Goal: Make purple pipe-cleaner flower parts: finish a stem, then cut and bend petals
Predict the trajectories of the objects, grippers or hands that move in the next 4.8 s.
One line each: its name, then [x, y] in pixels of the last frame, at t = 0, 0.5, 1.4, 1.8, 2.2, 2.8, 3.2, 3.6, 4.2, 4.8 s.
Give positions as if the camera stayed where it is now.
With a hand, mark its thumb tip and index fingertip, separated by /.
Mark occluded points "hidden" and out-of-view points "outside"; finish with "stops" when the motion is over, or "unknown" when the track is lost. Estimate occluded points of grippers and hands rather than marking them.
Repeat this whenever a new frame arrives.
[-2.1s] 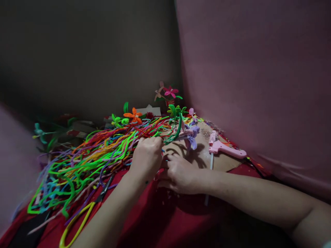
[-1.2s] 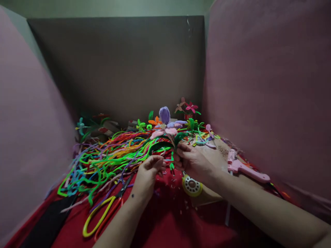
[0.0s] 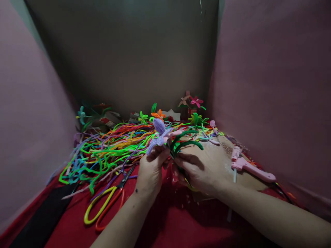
pink and purple pipe-cleaner flower sprig: [171, 140] [170, 141] [173, 142] [173, 142] [173, 136] [170, 140] [177, 143] [180, 142] [175, 146] [174, 140]
left hand: [172, 150]/[167, 152] [172, 152]/[167, 151] [172, 158]/[168, 158] unknown
right hand: [175, 158]/[173, 165] [174, 157]/[179, 166] [176, 156]/[180, 164] [177, 153]/[180, 162] [178, 150]/[179, 159] [176, 155]/[169, 152] [183, 150]/[179, 148] [182, 150]/[180, 147] [178, 156]/[182, 155] [182, 151]/[181, 142]

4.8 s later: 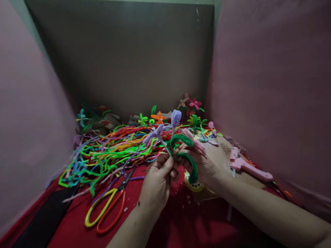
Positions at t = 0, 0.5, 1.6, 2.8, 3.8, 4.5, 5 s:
pink and purple pipe-cleaner flower sprig: [175, 141] [170, 136] [167, 138] [184, 153] [184, 148] [188, 118] [119, 89]
left hand: [176, 158]/[174, 157] [172, 156]/[167, 152] [168, 156]/[170, 154] [179, 161]/[177, 163] [181, 165]/[179, 166] [173, 163]/[171, 156] [166, 180]/[172, 181]
right hand: [183, 152]/[181, 143] [184, 148]/[182, 147] [185, 154]/[179, 143] [185, 152]/[194, 159] [209, 129]/[199, 118] [194, 100]/[196, 92] [131, 74]/[130, 68]

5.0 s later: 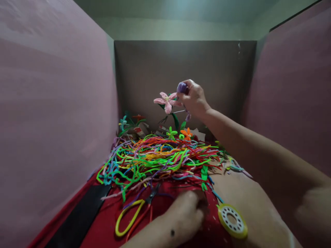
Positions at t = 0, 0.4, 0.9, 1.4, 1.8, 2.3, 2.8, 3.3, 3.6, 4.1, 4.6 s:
pink and purple pipe-cleaner flower sprig: [173, 105] [177, 100] [174, 108] [171, 106] [161, 112] [156, 122] [161, 122] stops
yellow tape roll: [232, 220] [232, 220] [232, 220] [232, 220] [232, 220] [232, 220] [232, 220] [232, 220] [232, 220] [232, 217] [241, 211]
left hand: [200, 205]/[207, 208] [160, 129]/[157, 128] unknown
right hand: [180, 93]/[180, 88] [181, 90]/[180, 85] [177, 98]/[176, 94] [172, 97]/[173, 94] [164, 104]/[164, 102] [157, 117]/[156, 111] [159, 115]/[158, 107] [178, 122]/[175, 121] [204, 163]/[199, 162] [241, 239]/[220, 200] [248, 222]/[229, 195]

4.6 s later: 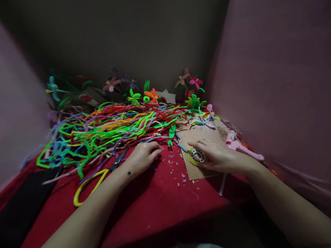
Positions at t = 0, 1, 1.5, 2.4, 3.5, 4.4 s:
left hand: [162, 150]/[162, 155] [160, 151]/[162, 149] [168, 141]/[171, 140] [171, 138]/[173, 139] [90, 197]/[96, 184] [101, 180]/[108, 175]
right hand: [200, 162]/[188, 146] [161, 186]/[164, 188] [160, 187]/[161, 187] [160, 185]/[159, 185] [154, 184]/[147, 180] [158, 166]/[156, 166]

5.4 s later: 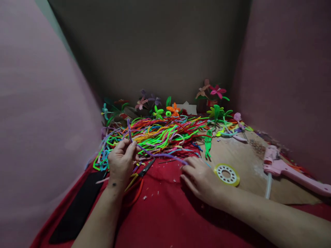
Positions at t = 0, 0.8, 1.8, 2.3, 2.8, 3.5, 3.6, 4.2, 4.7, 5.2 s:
purple pipe cleaner: [155, 155] [128, 145] [151, 156] [153, 158] [157, 155] [152, 158] [153, 174] [156, 170] [158, 162] [160, 149]
left hand: [135, 142]/[136, 145] [129, 143]/[129, 145] [140, 150]/[143, 151] [137, 147]/[141, 148] [134, 144]/[134, 146] [118, 143]/[119, 142] [99, 137]/[98, 138] [122, 130]/[121, 129] [141, 165]/[143, 171] [128, 176]/[126, 176]
right hand: [183, 174]/[181, 173] [186, 172]/[190, 177] [173, 157]/[176, 165] [179, 160]/[180, 168] [187, 155]/[192, 165] [185, 162]/[194, 172] [185, 164]/[193, 173] [187, 167]/[188, 175] [188, 163]/[185, 168] [189, 156]/[189, 164]

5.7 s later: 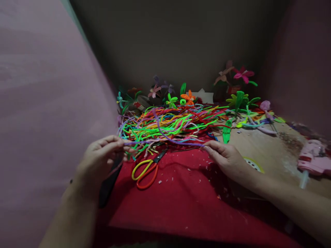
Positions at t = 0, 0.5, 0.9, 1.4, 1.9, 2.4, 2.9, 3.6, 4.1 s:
purple pipe cleaner: [170, 140] [168, 133] [170, 133] [175, 137] [173, 137] [172, 133] [167, 136] [174, 139] [171, 138]
purple pipe cleaner: [145, 142] [131, 132] [178, 146] [181, 145] [178, 145] [184, 146] [180, 146] [179, 134] [169, 137]
left hand: [125, 144]/[123, 146] [102, 112]/[100, 112] [158, 130]/[160, 130] [166, 133]/[166, 129] [162, 136]/[164, 130] [172, 138]/[173, 141] [141, 130]/[146, 128] [188, 143]/[186, 146] [178, 139]/[176, 141]
right hand: [205, 148]/[203, 154] [205, 144]/[205, 152] [202, 148]/[200, 154] [200, 154]/[201, 159] [200, 153]/[201, 157] [203, 148]/[204, 152] [203, 147]/[202, 149] [198, 163]/[204, 169] [200, 162]/[197, 167]

